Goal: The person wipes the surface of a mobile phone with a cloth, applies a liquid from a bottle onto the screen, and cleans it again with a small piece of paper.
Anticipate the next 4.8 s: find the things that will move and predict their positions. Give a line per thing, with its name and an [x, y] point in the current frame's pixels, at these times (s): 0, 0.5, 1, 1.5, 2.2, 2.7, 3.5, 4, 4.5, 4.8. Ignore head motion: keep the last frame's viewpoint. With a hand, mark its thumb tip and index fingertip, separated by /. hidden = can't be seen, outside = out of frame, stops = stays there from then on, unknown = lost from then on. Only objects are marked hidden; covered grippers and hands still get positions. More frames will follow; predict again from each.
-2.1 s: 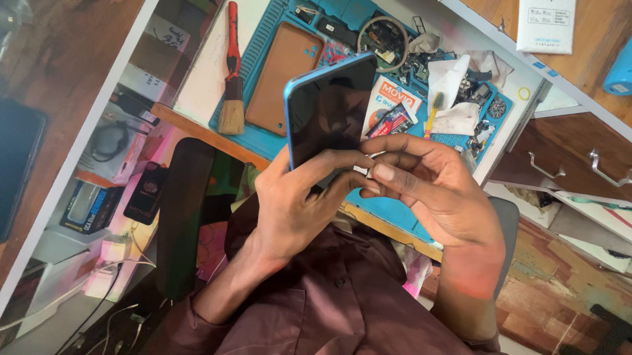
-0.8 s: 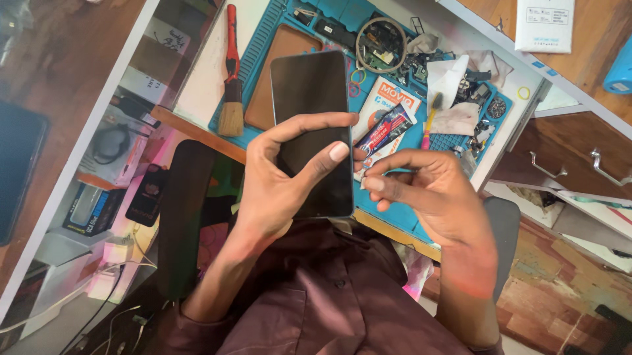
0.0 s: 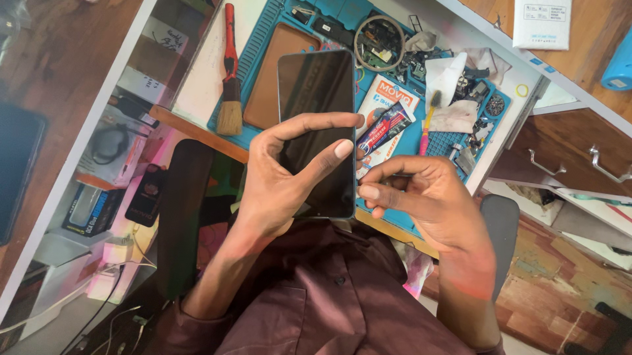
blue smartphone: [317, 135] [316, 133] [311, 129] [323, 135] [299, 140] [235, 122] [279, 115] [310, 127] [347, 136] [349, 133]
flat stained white wipe: [453, 117] [453, 117] [453, 117] [453, 117] [453, 117] [453, 117] [453, 117] [453, 117] [461, 120] [469, 129]
red and blue glue tube: [385, 128] [385, 128] [385, 128] [385, 128] [385, 128] [385, 128] [368, 108] [371, 96] stops
left hand: [348, 148]/[354, 125] [350, 149]/[352, 132] [348, 142]/[344, 123] [356, 149]/[355, 133] [331, 152]/[325, 147] [236, 118]/[163, 60] [293, 122]/[230, 50] [324, 133]/[275, 58] [363, 142]/[316, 68] [363, 141]/[317, 61]
right hand: [369, 193]/[364, 185] [364, 192]/[361, 178] [381, 182]/[361, 174] [360, 192]/[359, 178] [349, 195]/[339, 189] [351, 169]/[364, 131] [341, 150]/[330, 123] [447, 135]/[448, 116] [468, 133]/[468, 124] [489, 118]/[479, 117]

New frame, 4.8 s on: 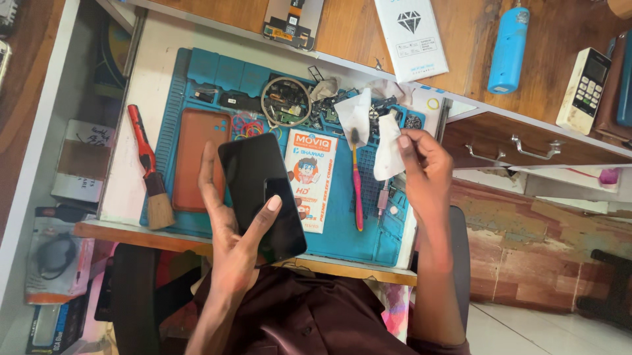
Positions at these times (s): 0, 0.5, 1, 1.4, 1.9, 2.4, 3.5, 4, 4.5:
blue smartphone: [263, 199] [261, 195] [257, 193] [259, 192] [287, 187] [255, 184] [205, 193] [253, 180] [234, 181]
small crumpled white cloth: [324, 91] [324, 91] [323, 91] [344, 108] [317, 182] [247, 184] [193, 193] [242, 176] [222, 182]
flat stained white wipe: [389, 148] [360, 156] [366, 150] [370, 145] [377, 138] stops
small dark flat pry blade: hidden hidden hidden hidden hidden hidden [402, 188] [384, 192] [307, 234]
left hand: [279, 202]/[211, 146] [280, 197]/[271, 161] [278, 194]/[269, 159] [281, 191]/[281, 171] [306, 184]/[311, 179] [230, 173]/[264, 154] [171, 184]/[206, 158] [225, 176]/[270, 169] [207, 202]/[243, 188]
right hand: [400, 136]/[394, 135] [372, 149]/[372, 146] [337, 106]/[333, 84] [352, 115]/[350, 110] [329, 183]/[320, 162] [350, 167]/[348, 154] [395, 193]/[399, 176] [388, 195]/[384, 179] [319, 241]/[317, 220]

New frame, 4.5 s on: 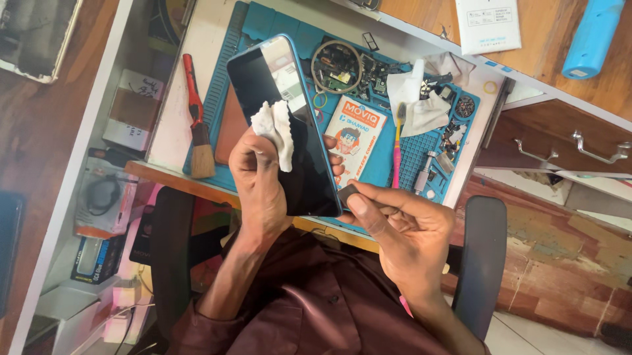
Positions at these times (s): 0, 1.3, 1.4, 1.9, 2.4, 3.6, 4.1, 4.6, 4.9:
blue smartphone: [286, 130] [272, 133] [270, 133] [260, 135] [270, 135] [299, 155] [298, 164] [264, 169] [267, 168]
small crumpled white cloth: [275, 131] [262, 140] [262, 143] [259, 149] [267, 146] [309, 156] [304, 167] [243, 180] [250, 179]
small dark flat pry blade: [348, 195] [345, 193] [347, 194] [347, 192] [360, 185] [351, 192] [347, 198] [437, 167] [453, 153]
left hand: [261, 144]/[292, 142] [255, 153]/[273, 163] [256, 161]/[278, 155] [262, 167]/[280, 167] [271, 163]/[287, 169] [303, 150]/[312, 165] [302, 158]/[310, 169] [262, 160]/[282, 172] [269, 158]/[284, 161]
right hand: [360, 204]/[360, 184] [353, 203]/[357, 184] [353, 201]/[361, 184] [351, 197]/[362, 182] [364, 195]/[373, 174] [355, 198]/[361, 192] [350, 206]/[356, 200] [434, 162]/[444, 156] [458, 156]/[460, 147]

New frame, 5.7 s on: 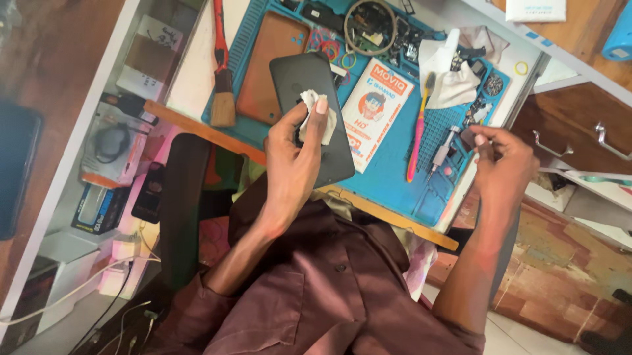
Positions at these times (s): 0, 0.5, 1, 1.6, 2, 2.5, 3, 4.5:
blue smartphone: [312, 120] [323, 114] [327, 102] [340, 90] [341, 97] [339, 105] [334, 92] [332, 106]
small crumpled white cloth: [317, 115] [327, 110] [333, 101] [344, 95] [346, 101] [344, 107] [340, 94] [331, 103]
small dark flat pry blade: [468, 139] [403, 137] [363, 161] [372, 167] [361, 178] [358, 180] [355, 170] [462, 143]
left hand: [321, 104]/[327, 126] [331, 97]/[336, 120] [340, 93]/[346, 109] [352, 84]/[359, 99] [354, 91]/[356, 110] [355, 98]/[355, 110] [351, 83]/[349, 102] [325, 88]/[340, 98]
right hand: [477, 138]/[476, 127] [408, 137]/[406, 113] [369, 157]/[360, 148] [379, 161]/[371, 151] [370, 165]/[362, 163] [366, 170]/[359, 167] [367, 159]/[357, 151] [468, 153]/[475, 146]

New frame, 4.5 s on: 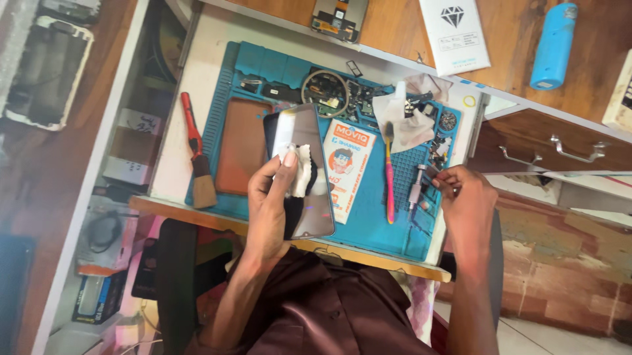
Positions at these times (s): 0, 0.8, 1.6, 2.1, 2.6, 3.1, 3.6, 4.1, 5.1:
blue smartphone: [299, 173] [302, 172] [306, 177] [313, 179] [301, 169] [292, 166] [289, 166] [279, 173] [284, 168]
small crumpled white cloth: [297, 170] [299, 170] [303, 173] [313, 179] [298, 171] [290, 171] [284, 173] [281, 180] [279, 169]
small dark flat pry blade: [432, 173] [436, 178] [446, 164] [366, 200] [362, 195] [352, 203] [352, 208] [343, 207] [433, 176]
left hand: [289, 159]/[305, 164] [292, 161]/[309, 165] [299, 165]/[317, 165] [312, 170]/[327, 182] [294, 163]/[313, 165] [281, 165]/[301, 175] [277, 169]/[297, 173] [282, 177]/[295, 182] [274, 164]/[292, 164]
right hand: [439, 181]/[443, 174] [442, 186]/[448, 177] [452, 178]/[452, 161] [373, 205]/[364, 203] [371, 206]/[366, 188] [365, 211]/[360, 191] [360, 217]/[359, 203] [350, 217]/[353, 204] [442, 179]/[446, 170]

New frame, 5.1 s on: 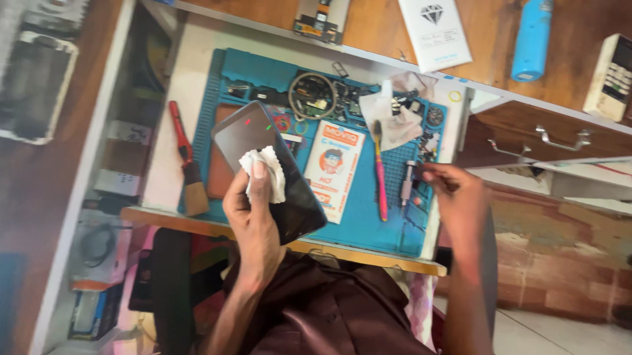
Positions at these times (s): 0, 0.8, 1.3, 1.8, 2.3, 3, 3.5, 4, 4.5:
blue smartphone: [269, 173] [280, 173] [280, 173] [284, 170] [272, 170] [282, 180] [284, 185] [263, 182] [266, 185]
small crumpled white cloth: [264, 174] [289, 177] [285, 172] [290, 164] [277, 163] [296, 176] [299, 182] [277, 174] [279, 177]
SIM card tray: hidden hidden hidden [325, 196] [335, 186] [327, 177] [322, 180] [301, 166] [305, 168]
left hand: [257, 169]/[276, 168] [292, 170]/[299, 180] [289, 167]/[297, 171] [296, 157]/[300, 165] [281, 155]/[285, 163] [301, 179]/[304, 183] [308, 189]/[312, 191] [286, 175]/[288, 180] [288, 178]/[290, 186]
right hand: [428, 174]/[431, 165] [331, 208]/[325, 202] [324, 211]/[320, 199] [331, 205]/[322, 191] [346, 188]/[338, 177] [344, 185]/[340, 170] [337, 183]/[333, 169] [333, 187]/[333, 179] [338, 183]/[329, 181]

